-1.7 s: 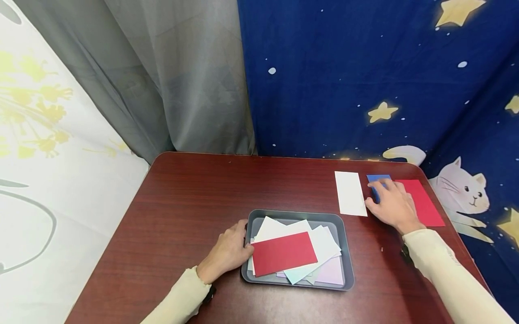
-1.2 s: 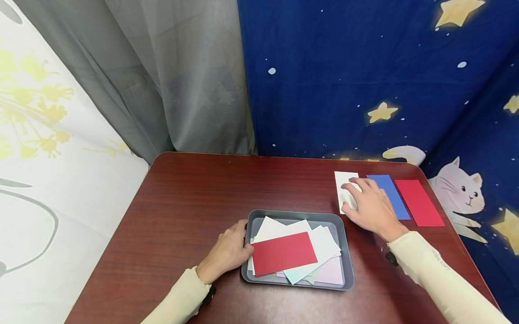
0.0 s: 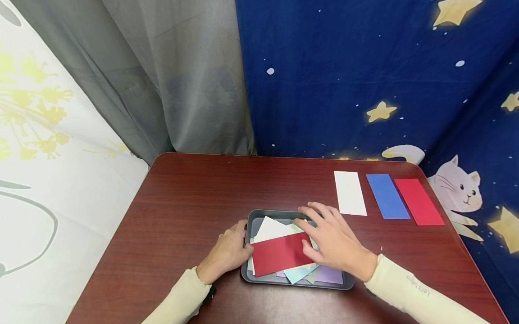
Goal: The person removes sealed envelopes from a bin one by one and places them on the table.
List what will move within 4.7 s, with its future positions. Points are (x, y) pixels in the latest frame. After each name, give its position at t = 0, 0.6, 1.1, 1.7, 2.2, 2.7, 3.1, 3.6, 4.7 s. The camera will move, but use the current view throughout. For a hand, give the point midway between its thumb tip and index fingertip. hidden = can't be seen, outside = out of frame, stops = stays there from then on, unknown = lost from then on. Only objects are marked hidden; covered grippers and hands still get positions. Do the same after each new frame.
red envelope: (285, 254) (285, 254) (285, 254) (283, 254) (283, 254) (284, 250) (287, 242) (301, 233) (350, 226)
right hand: (294, 233) (284, 246) (280, 252) (283, 261) (283, 261) (282, 259) (287, 253) (300, 241) (344, 235)

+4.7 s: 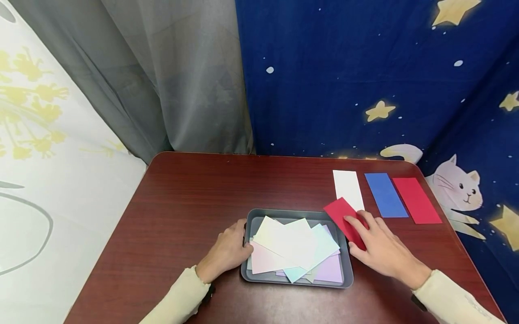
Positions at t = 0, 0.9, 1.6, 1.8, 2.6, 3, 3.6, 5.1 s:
red envelope: (350, 225) (365, 246) (364, 249) (365, 244) stops
cream envelope: (288, 244) (288, 244) (288, 244) (288, 244) (288, 244) (288, 244) (284, 242) (295, 236)
right hand: (344, 234) (353, 250) (353, 246) (352, 238) (311, 231) (292, 240) (281, 249) (292, 242)

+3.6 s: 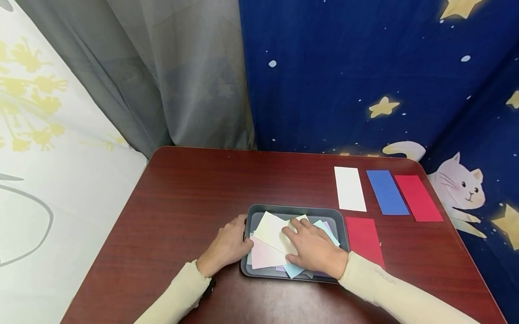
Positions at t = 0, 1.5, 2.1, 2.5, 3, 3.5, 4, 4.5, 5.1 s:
cream envelope: (285, 238) (296, 232) (313, 225) (327, 223) (353, 223) (379, 232) (399, 241) (404, 250) (404, 249)
right hand: (281, 245) (292, 239) (312, 232) (326, 231) (351, 232) (377, 242) (394, 249) (397, 251) (393, 246)

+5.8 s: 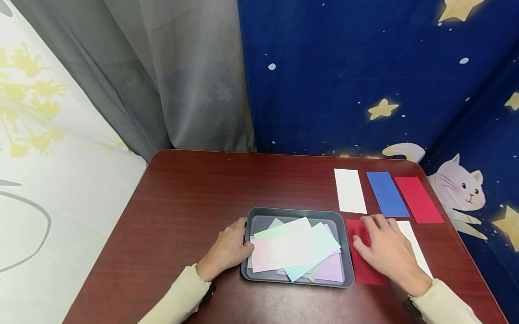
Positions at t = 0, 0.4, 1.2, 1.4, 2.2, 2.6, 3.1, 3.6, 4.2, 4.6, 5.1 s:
pale pink envelope: (283, 252) (283, 252) (283, 252) (283, 252) (281, 253) (283, 248) (296, 236) (314, 230) (344, 225) (376, 232) (411, 240)
right hand: (356, 231) (324, 224) (278, 246) (275, 254) (273, 257) (275, 255) (288, 244) (307, 235) (339, 230) (367, 234) (401, 241)

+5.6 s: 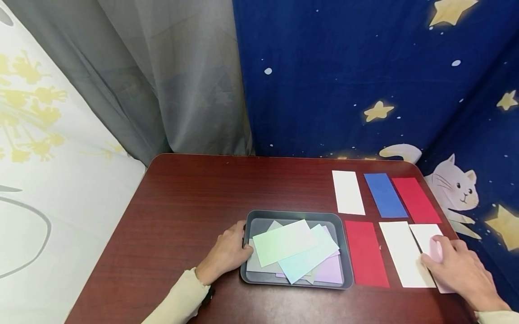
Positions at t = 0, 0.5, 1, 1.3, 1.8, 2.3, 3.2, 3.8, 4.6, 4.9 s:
pale pink envelope: (435, 253) (443, 257) (448, 263) stops
left hand: (243, 235) (242, 235) (243, 235) (243, 235) (242, 236) (242, 235) (244, 222) (280, 242) stops
right hand: (426, 248) (433, 250) (425, 245) (398, 238) (359, 233) (334, 234) stops

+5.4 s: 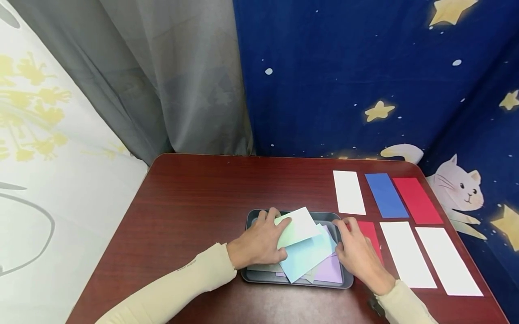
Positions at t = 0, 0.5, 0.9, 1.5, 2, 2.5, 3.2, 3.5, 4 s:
light green envelope: (291, 230) (276, 212) (262, 201) (245, 190) (241, 192) (238, 193) (239, 193) (239, 188) (239, 188)
left hand: (282, 234) (267, 217) (255, 204) (241, 191) (237, 191) (237, 192) (240, 190) (250, 191) (281, 225)

